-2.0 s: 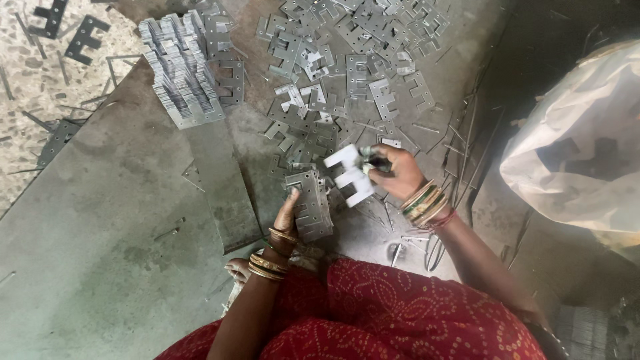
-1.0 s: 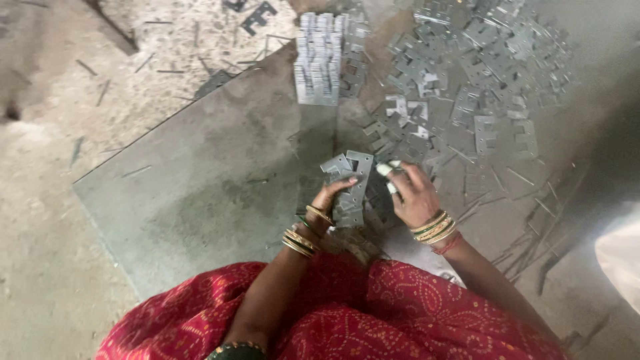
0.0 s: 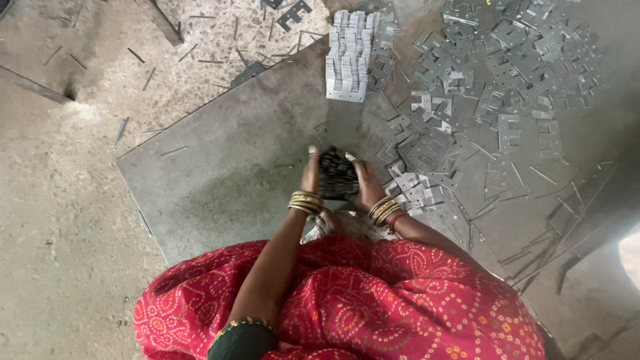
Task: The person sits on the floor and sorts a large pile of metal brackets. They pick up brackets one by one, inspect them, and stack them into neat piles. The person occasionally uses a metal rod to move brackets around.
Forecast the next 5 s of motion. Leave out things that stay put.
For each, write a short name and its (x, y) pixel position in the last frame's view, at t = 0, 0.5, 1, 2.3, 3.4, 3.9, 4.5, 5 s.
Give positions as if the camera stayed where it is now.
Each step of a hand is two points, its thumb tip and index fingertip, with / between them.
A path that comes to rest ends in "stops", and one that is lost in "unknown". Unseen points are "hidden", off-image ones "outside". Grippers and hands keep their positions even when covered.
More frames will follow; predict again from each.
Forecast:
stack of E-shaped metal brackets: (338, 175) (337, 173) (342, 183) (348, 107) stops
stack of E-shaped metal brackets: hidden hidden hidden hidden (404, 129) (391, 166) (372, 192) (376, 203)
E-shaped metal bracket: hidden hidden hidden hidden (466, 145) (416, 166) (372, 191) hidden
left hand: (313, 143)/(328, 153) (307, 141)/(333, 143) (326, 149)/(336, 147) (331, 111)/(343, 93) (407, 137)/(406, 130) (402, 168)/(398, 163) (377, 183)/(376, 171) (383, 189)/(376, 171)
right hand: (348, 191)/(352, 153) (338, 190)/(360, 150) (347, 196)/(356, 163) (442, 187)/(451, 171) (465, 162)/(472, 150) (420, 177)/(422, 170) (429, 168)/(405, 147) (455, 180)/(453, 162)

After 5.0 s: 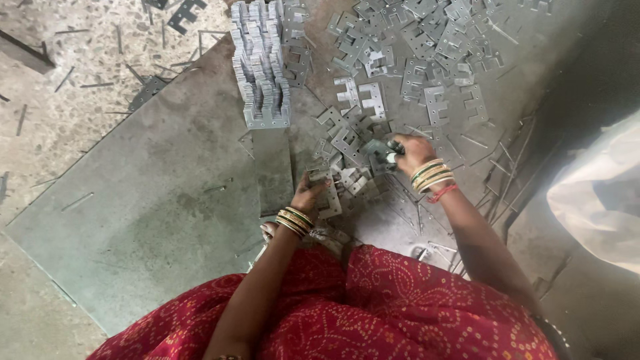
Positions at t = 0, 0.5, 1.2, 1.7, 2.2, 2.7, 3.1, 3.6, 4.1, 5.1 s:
stack of E-shaped metal brackets: (326, 195) (335, 188) (338, 190) (335, 185) (331, 189) (329, 190) (319, 189) (326, 183) (328, 183) (327, 198)
left hand: (329, 181)/(319, 163) (339, 182)/(327, 163) (332, 170)/(327, 166) (316, 157)/(341, 164) (305, 159)/(341, 165) (312, 160)/(341, 172) (295, 163)/(331, 171) (295, 162)/(333, 175) (328, 179)/(323, 167) (297, 160)/(337, 173)
right hand: (396, 156)/(391, 139) (390, 165)/(388, 156) (380, 170)/(384, 162) (398, 166)/(397, 160) (406, 170)/(400, 147) (395, 166)/(388, 155) (357, 157)/(352, 140) (368, 167)/(361, 146) (379, 166)/(376, 152) (356, 190)/(351, 191)

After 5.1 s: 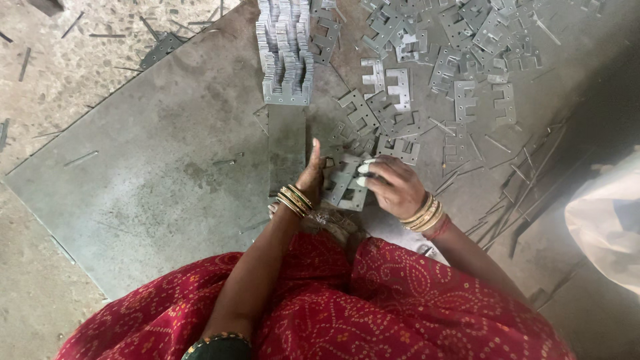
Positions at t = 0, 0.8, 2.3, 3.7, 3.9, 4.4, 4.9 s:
stack of E-shaped metal brackets: (338, 182) (334, 177) (334, 180) (338, 177) (339, 178) (315, 176) (319, 175)
E-shaped metal bracket: hidden hidden (395, 133) (383, 151) hidden hidden hidden
left hand: (313, 139)/(351, 157) (301, 148)/(346, 159) (308, 150)/(342, 162) (317, 150)/(345, 156) (320, 149)/(344, 157) (281, 149)/(321, 157) (285, 144)/(328, 151)
right hand: (371, 178)/(365, 178) (390, 136)/(400, 110) (408, 141)/(398, 115) (398, 152)/(393, 144) (375, 149)/(376, 135) (354, 112)/(359, 99) (370, 160)/(369, 144)

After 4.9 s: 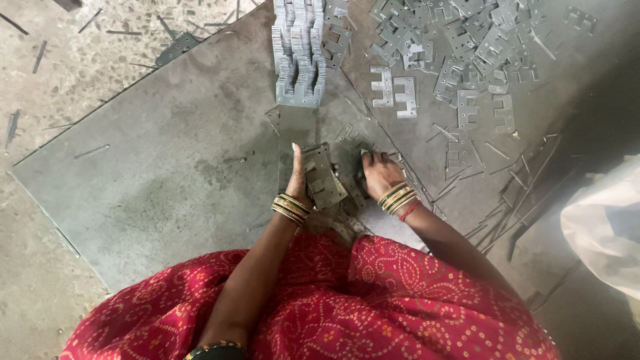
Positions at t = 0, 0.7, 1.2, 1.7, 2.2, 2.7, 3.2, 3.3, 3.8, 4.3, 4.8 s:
stack of E-shaped metal brackets: (322, 178) (331, 179) (333, 176) (324, 175) (320, 178) (314, 183) (319, 178) (315, 177) (310, 177) (321, 180) (328, 195)
small bunch of metal brackets: hidden hidden hidden hidden hidden (363, 178) (368, 175) (366, 174) (363, 170) (392, 152) (332, 191)
left hand: (291, 146)/(331, 154) (311, 151)/(340, 162) (302, 150)/(345, 162) (302, 148)/(333, 162) (299, 152)/(327, 163) (296, 155)/(325, 166) (308, 155)/(328, 161) (305, 155)/(325, 161) (301, 152)/(320, 159) (317, 157)/(324, 159) (315, 156)/(342, 165)
right hand: (372, 166)/(370, 150) (389, 152)/(391, 143) (381, 166)/(381, 150) (380, 176)/(402, 158) (357, 172)/(368, 147) (358, 138)/(356, 127) (373, 188)/(404, 162) (368, 187)/(400, 164) (361, 178)/(383, 157) (399, 160)/(400, 150) (347, 180)/(323, 174)

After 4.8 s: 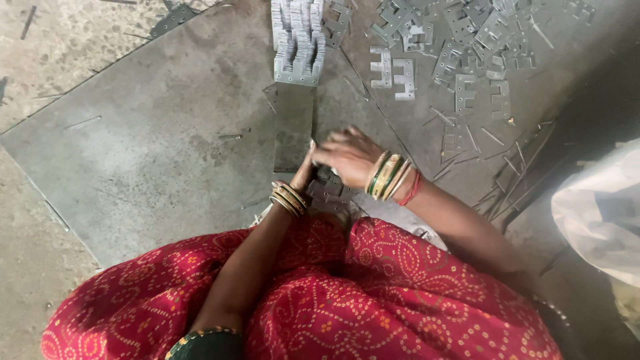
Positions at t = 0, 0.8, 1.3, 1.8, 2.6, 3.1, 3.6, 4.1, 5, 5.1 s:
stack of E-shaped metal brackets: (324, 180) (319, 164) (326, 169) (330, 170) (329, 166) (322, 167) (318, 170) (318, 143) (361, 168) (365, 168)
left hand: (312, 139)/(338, 151) (305, 136)/(333, 152) (316, 137)/(340, 151) (314, 141)/(336, 150) (330, 149)/(331, 149) (312, 134)/(338, 147) (307, 139)/(335, 154) (334, 154)/(335, 135) (341, 138)/(351, 143) (353, 140)/(361, 138)
right hand: (343, 162)/(320, 155) (369, 188)/(395, 170) (383, 169)/(370, 155) (383, 182)/(383, 177) (364, 163)/(364, 156) (359, 185)/(354, 193) (369, 154)/(363, 134) (396, 198)/(392, 181) (366, 177)/(378, 151) (372, 176)/(378, 147)

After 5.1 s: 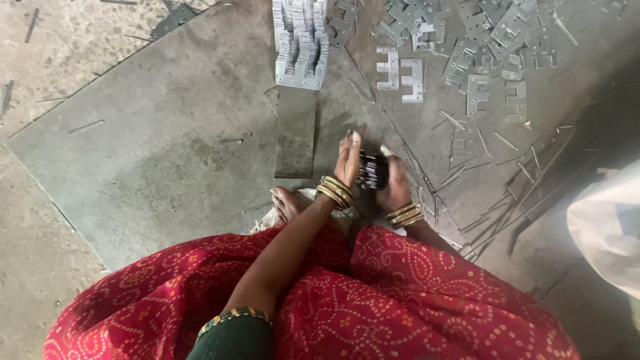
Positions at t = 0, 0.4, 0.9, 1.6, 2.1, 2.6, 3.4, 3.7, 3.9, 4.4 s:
stack of E-shaped metal brackets: (372, 170) (383, 161) (385, 168) (385, 165) (302, 95) (304, 89) (298, 92) stops
thin metal rod with loop handle: (538, 180) (538, 180) (538, 180) (538, 180) (549, 186) (558, 192) (570, 20) (616, 32) (576, 36) (524, 0)
E-shaped metal bracket: (614, 0) (614, 0) (614, 0) (614, 0) (614, 0) (614, 0) (614, 0) (614, 0) outside hidden
left hand: (361, 139)/(370, 137) (365, 122)/(369, 108) (378, 155)/(374, 118) (368, 179)/(358, 157) (300, 114)/(306, 70) (305, 131)/(298, 89) (320, 169)/(307, 133) (317, 166)/(299, 129) (321, 164)/(302, 128) (324, 158)/(304, 123)
right hand: (380, 176)/(387, 147) (381, 166)/(406, 137) (376, 182)/(396, 153) (384, 184)/(406, 153) (377, 186)/(399, 156) (489, 223)/(522, 224) (541, 65)/(557, 59) (572, 58)/(570, 65) (521, 79)/(538, 86) (482, 68)/(501, 52)

